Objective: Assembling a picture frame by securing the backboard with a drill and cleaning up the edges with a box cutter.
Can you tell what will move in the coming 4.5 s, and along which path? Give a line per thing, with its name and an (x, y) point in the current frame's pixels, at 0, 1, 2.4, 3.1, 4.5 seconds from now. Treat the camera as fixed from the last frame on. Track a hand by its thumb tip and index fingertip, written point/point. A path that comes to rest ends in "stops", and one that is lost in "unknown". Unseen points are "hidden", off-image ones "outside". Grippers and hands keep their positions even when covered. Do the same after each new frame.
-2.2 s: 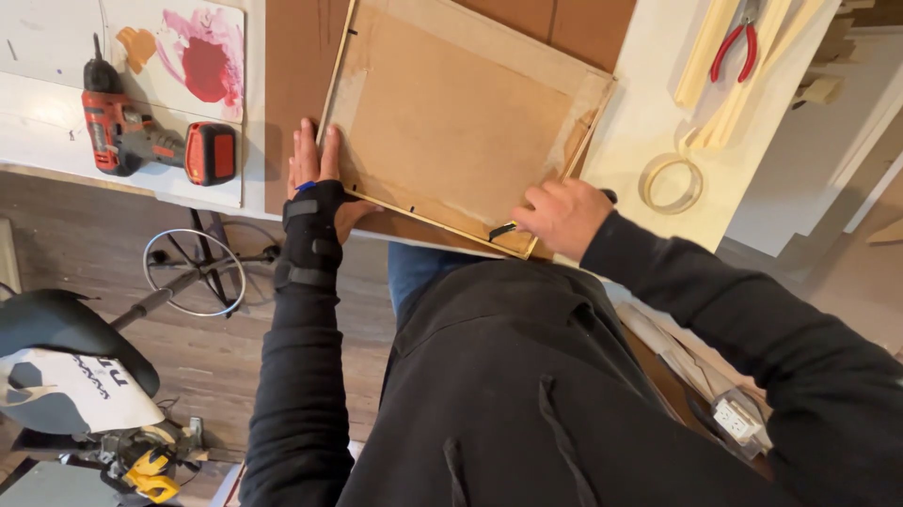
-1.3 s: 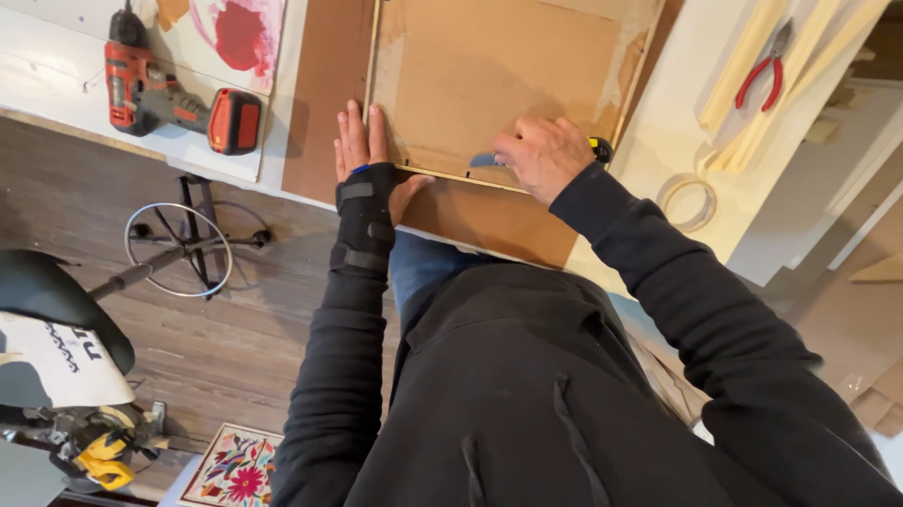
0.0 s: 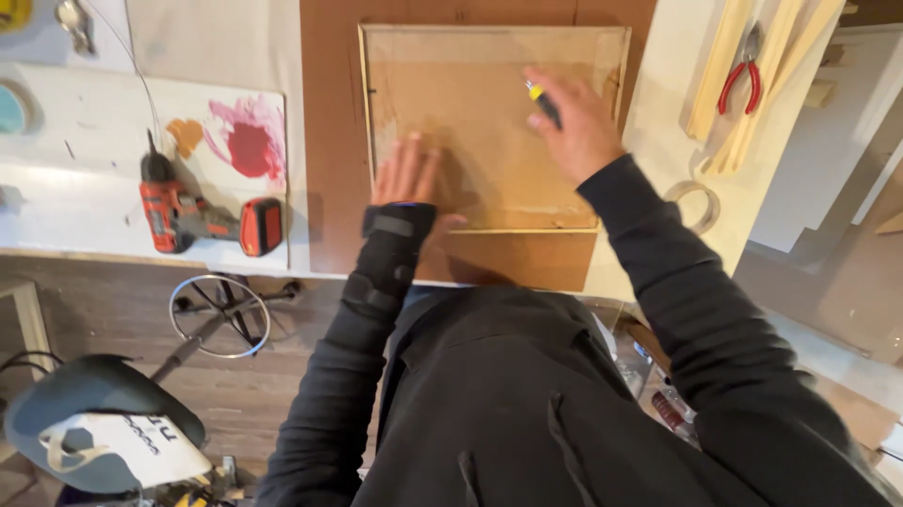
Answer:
yellow and black box cutter: (545, 104) (527, 72) (427, 97) (462, 113) (425, 105)
left hand: (460, 224)/(430, 149) (481, 233)/(491, 156) (408, 187)/(392, 104) (438, 115)/(418, 34) (419, 145)/(419, 86)
right hand: (536, 116)/(534, 69) (504, 89)/(503, 49) (415, 102)/(420, 57) (450, 106)/(459, 64) (414, 69)/(427, 44)

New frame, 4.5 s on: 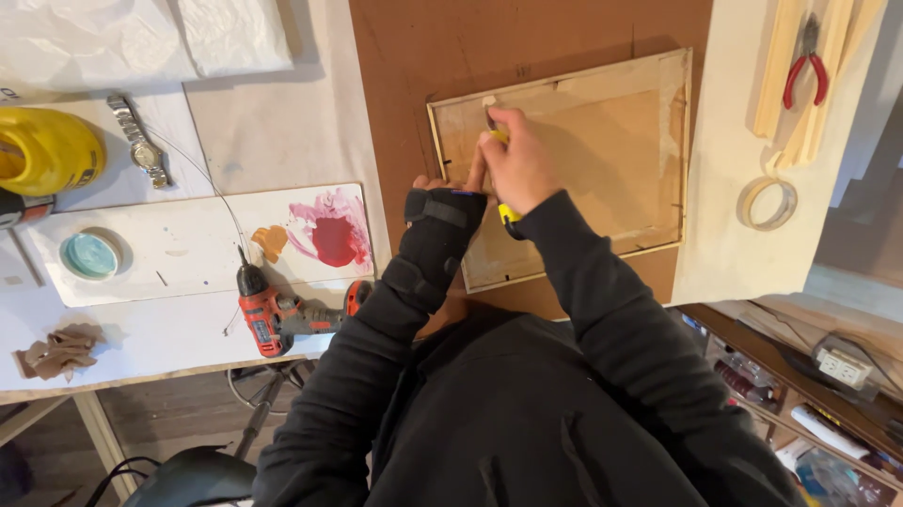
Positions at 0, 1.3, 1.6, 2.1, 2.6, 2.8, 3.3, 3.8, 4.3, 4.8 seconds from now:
yellow and black box cutter: (502, 166) (560, 182) (560, 182) (561, 180) (557, 180) (558, 179) (559, 176) (558, 178) (578, 151) (575, 89)
strip of brown paper tape: hidden hidden hidden hidden hidden hidden (461, 141) (472, 111) (513, 136) (520, 149)
left hand: (488, 196)/(482, 141) (491, 84)/(468, 77) (463, 87)/(448, 85) (451, 124)/(461, 117) (489, 154)/(488, 153) (477, 148)/(469, 127) (443, 135)/(444, 121) (445, 132)/(440, 124) (494, 170)/(482, 147) (504, 174)/(499, 146)
right hand: (487, 135)/(496, 108) (547, 159)/(539, 146) (547, 156)/(540, 144) (546, 156)/(541, 148) (544, 157)/(537, 152) (545, 157)/(538, 151) (545, 155)/(539, 151) (544, 155)/(538, 153) (555, 146)/(579, 127) (558, 83)/(585, 75)

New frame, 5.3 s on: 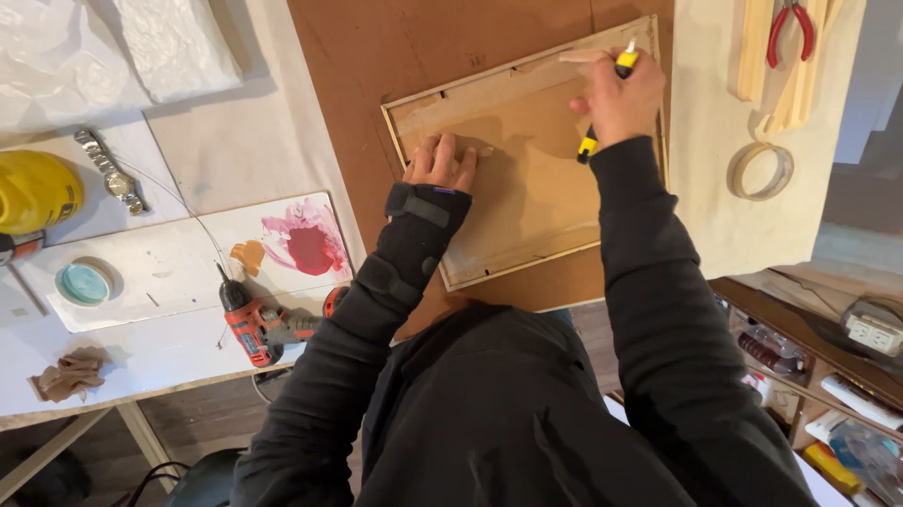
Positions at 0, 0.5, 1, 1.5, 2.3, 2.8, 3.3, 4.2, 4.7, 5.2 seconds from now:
yellow and black box cutter: (611, 93) (746, 129) (678, 66) (746, 135) (621, 267) (593, 284) (569, 148) (558, 129) (567, 154) (576, 108)
strip of brown paper tape: (483, 151) (481, 150) hidden hidden (122, 376) hidden hidden hidden hidden hidden
strip of brown paper tape: (578, 56) (675, 44) (643, 65) hidden hidden hidden hidden hidden hidden hidden
left hand: (458, 173)/(471, 146) (464, 171)/(469, 149) (474, 159)/(477, 154) (483, 177)/(482, 147) (124, 402)/(118, 401) (228, 307)/(169, 302) (499, 209)/(494, 166) (436, 111)/(437, 89) (451, 89)/(449, 90) (480, 186)/(487, 159)
right hand: (603, 54)/(602, 59) (769, 78)/(763, 75) (660, 59)/(684, 53) (721, 107)/(721, 118) (586, 246)/(576, 239) (573, 286)/(570, 270) (562, 168)/(572, 118) (543, 143)/(550, 111) (559, 151)/(559, 131) (569, 122)/(571, 85)

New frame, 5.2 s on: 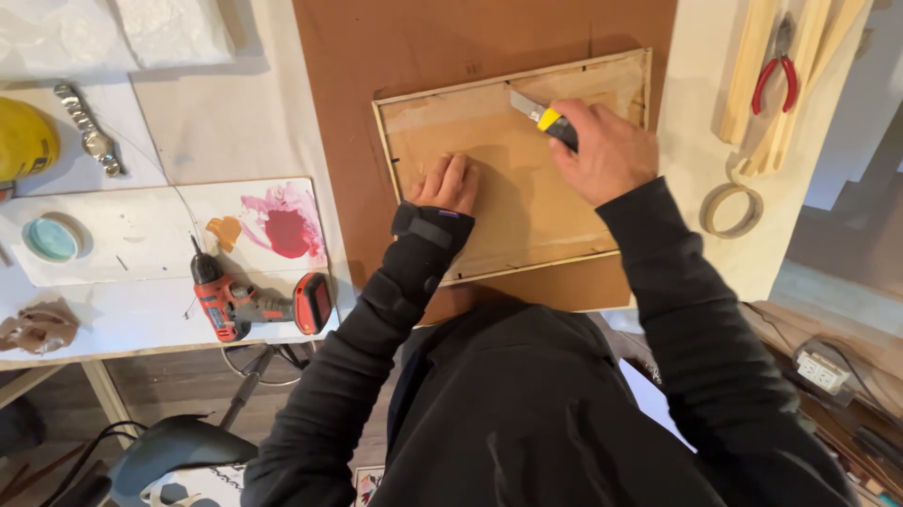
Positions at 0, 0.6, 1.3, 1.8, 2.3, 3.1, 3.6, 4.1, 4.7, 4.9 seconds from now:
yellow and black box cutter: (562, 130) (566, 108) (556, 106) (571, 147) (542, 129) (525, 111) (535, 117) (551, 199) (539, 201) (537, 201)
short scrap of brown paper tape: hidden hidden hidden (505, 93) (505, 93) hidden hidden hidden hidden (433, 129)
left hand: (461, 193)/(471, 167) (473, 220)/(473, 168) (475, 223)/(476, 168) (468, 214)/(476, 171) (466, 215)/(475, 174) (470, 225)/(476, 176) (504, 91)/(509, 80) (499, 93)/(502, 85) (467, 99)/(463, 95) (431, 100)/(428, 97)
right hand: (553, 142)/(560, 106) (564, 123)/(558, 90) (562, 117)/(550, 92) (571, 137)/(568, 122) (535, 126)/(547, 129) (524, 109)/(539, 115) (529, 118)/(545, 123) (542, 184)/(546, 189) (526, 196)/(531, 196) (526, 196)/(531, 199)

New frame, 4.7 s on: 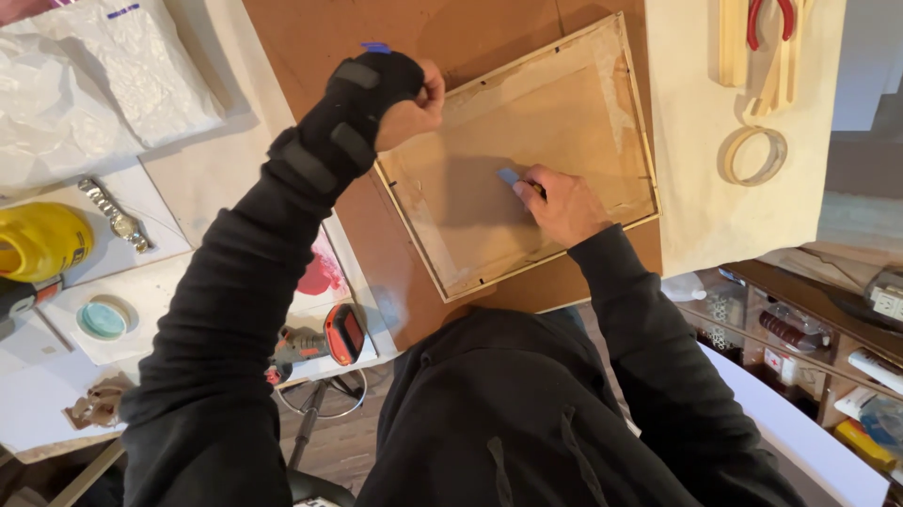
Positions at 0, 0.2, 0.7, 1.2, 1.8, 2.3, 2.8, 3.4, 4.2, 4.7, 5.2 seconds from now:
wooden picture frame with backboard: (516, 158) (516, 158) (516, 158) (516, 158) (526, 185) (531, 184) (531, 184) (531, 184) (559, 163) (554, 176) (550, 205)
yellow and black box cutter: (533, 187) (532, 188) (532, 189) (556, 179) (454, 200) (442, 195) (458, 172) (508, 5) outside stops
red-handled pliers: (770, 13) (770, 13) (770, 13) (770, 13) (770, 13) (770, 13) (770, 13) (770, 13) outside (799, 84) (704, 157)
short scrap of brown paper tape: hidden (400, 145) hidden hidden (187, 333) stops
left hand: (436, 106)/(431, 102) (396, 117)/(392, 115) (226, 309)/(221, 310) (229, 356)/(186, 340) (398, 225)/(385, 209) (403, 214)/(394, 200) (410, 201)/(390, 195) (397, 119)/(405, 128) (462, 249)/(441, 231) (454, 261)/(432, 238) (460, 278)/(430, 249)
right hand: (519, 186)/(525, 184) (519, 186)/(526, 186) (517, 189)/(525, 191) (561, 133)/(540, 134) (447, 203)/(454, 187) (432, 192)/(446, 190) (456, 179)/(466, 169) (500, 20)/outside outside (785, 81)/(785, 85) (705, 158)/(708, 152)

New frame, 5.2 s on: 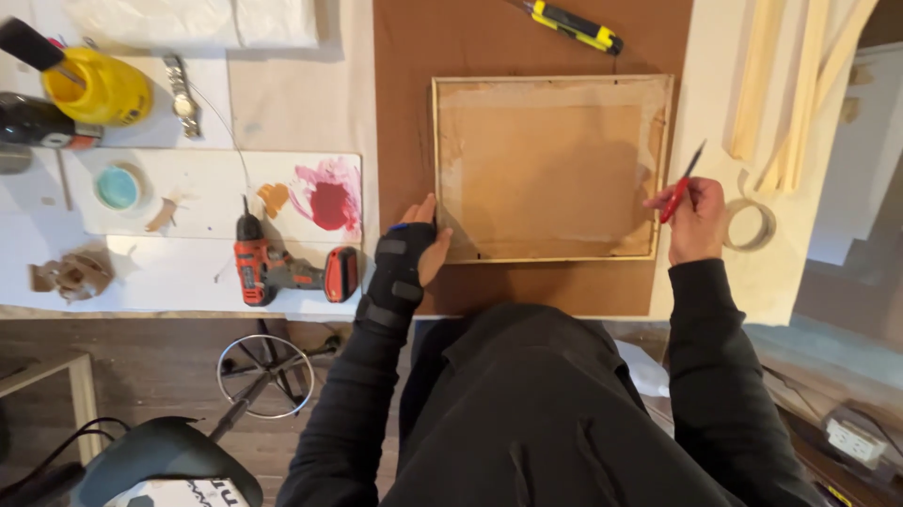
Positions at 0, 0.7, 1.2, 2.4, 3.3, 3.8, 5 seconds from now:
red-handled pliers: (681, 184) (606, 181) (504, 150) (507, 77) (503, 75) (501, 100) (586, 102)
left hand: (447, 229)/(430, 191) (455, 190)/(448, 158) (476, 208)/(494, 163) (496, 226)/(497, 173) (497, 227)/(498, 174) (499, 236)/(494, 174) (502, 243)/(498, 183)
right hand: (682, 189)/(685, 185) (603, 154)/(590, 161) (503, 162)/(503, 166) (511, 92)/(525, 107) (506, 100)/(530, 106) (487, 108)/(511, 134) (577, 105)/(589, 128)

